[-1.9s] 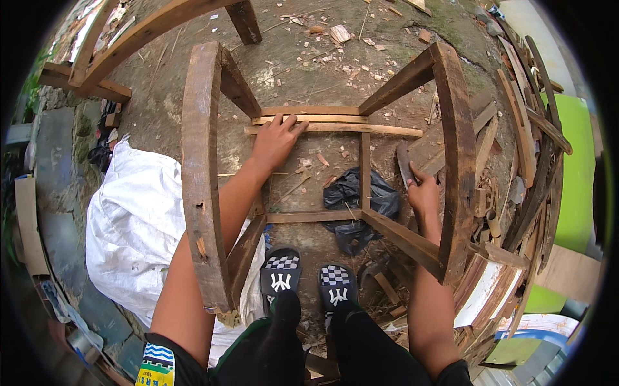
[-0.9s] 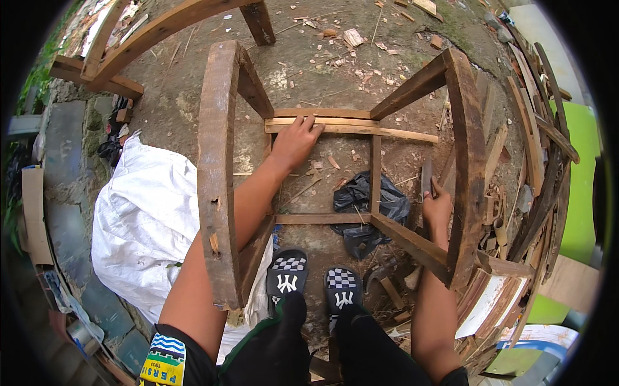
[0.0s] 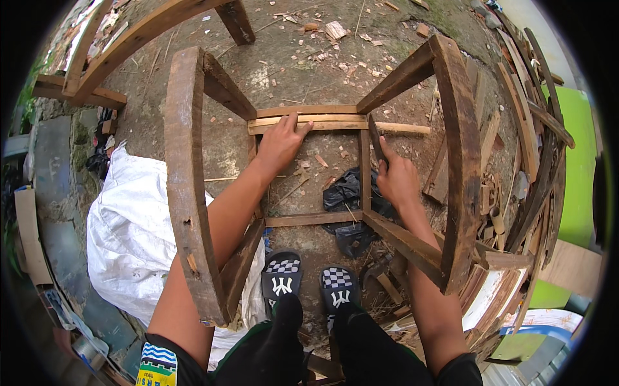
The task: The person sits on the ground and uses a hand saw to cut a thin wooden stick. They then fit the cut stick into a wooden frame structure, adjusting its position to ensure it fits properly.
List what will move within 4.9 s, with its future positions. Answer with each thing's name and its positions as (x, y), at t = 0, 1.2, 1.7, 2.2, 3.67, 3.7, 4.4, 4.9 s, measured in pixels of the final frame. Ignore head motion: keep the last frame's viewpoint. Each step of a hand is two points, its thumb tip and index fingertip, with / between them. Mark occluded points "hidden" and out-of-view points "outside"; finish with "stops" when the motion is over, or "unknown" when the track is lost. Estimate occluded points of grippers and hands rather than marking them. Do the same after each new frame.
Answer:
thin wooden stick: (339, 125) (339, 125) (339, 126) (341, 126) (110, 259) (100, 269) hidden hidden
large knife: (375, 140) (373, 138) (373, 138) (375, 162) hidden hidden (405, 182) (405, 182)
left hand: (295, 137)/(310, 122) (295, 138)/(310, 121) (294, 138)/(310, 122) (294, 139)/(311, 121) (100, 290)/(91, 282) (94, 298)/(84, 292) unknown
right hand: (384, 164)/(382, 139) (386, 163)/(379, 138) (387, 164)/(381, 137) (389, 186)/(384, 159) (551, 340)/(571, 318) unknown

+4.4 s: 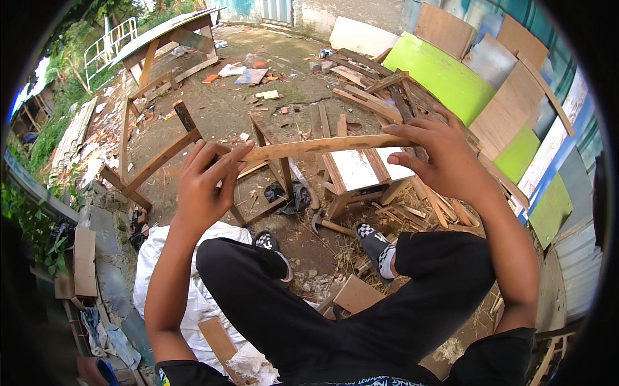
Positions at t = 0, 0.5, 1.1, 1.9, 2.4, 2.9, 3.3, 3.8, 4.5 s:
thin wooden stick: (314, 146) (379, 158) (367, 172) (361, 177) (374, 175) (375, 174) (382, 168) (355, 159) (372, 178)
hand saw with wooden handle: hidden (415, 247) (415, 247) (409, 256) (409, 260) (427, 244) (461, 201) (472, 152) (413, 166)
left hand: (237, 167)/(250, 144) (325, 161)/(339, 142) (368, 175)/(356, 175) (362, 181)/(359, 174) (376, 179)/(374, 173) (377, 178)/(377, 173) (389, 172)/(392, 166) (365, 158)/(362, 153) (383, 179)/(378, 176)
right hand: (401, 156)/(396, 131) (447, 178)/(442, 168) (426, 218)/(425, 216) (379, 279)/(388, 275) (378, 288)/(386, 278) (413, 252)/(416, 257) (471, 236)/(468, 240) (486, 186)/(499, 169) (430, 202)/(422, 214)

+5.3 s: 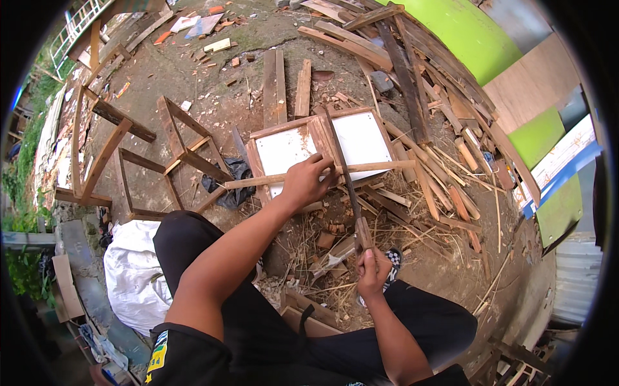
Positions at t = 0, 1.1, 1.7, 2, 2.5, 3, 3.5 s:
right hand: (370, 249)/(362, 264) (362, 262)/(354, 278) (362, 259)/(353, 275) (363, 254)/(354, 270) (365, 262)/(356, 278) (365, 259)/(355, 276) (364, 248)/(354, 265)

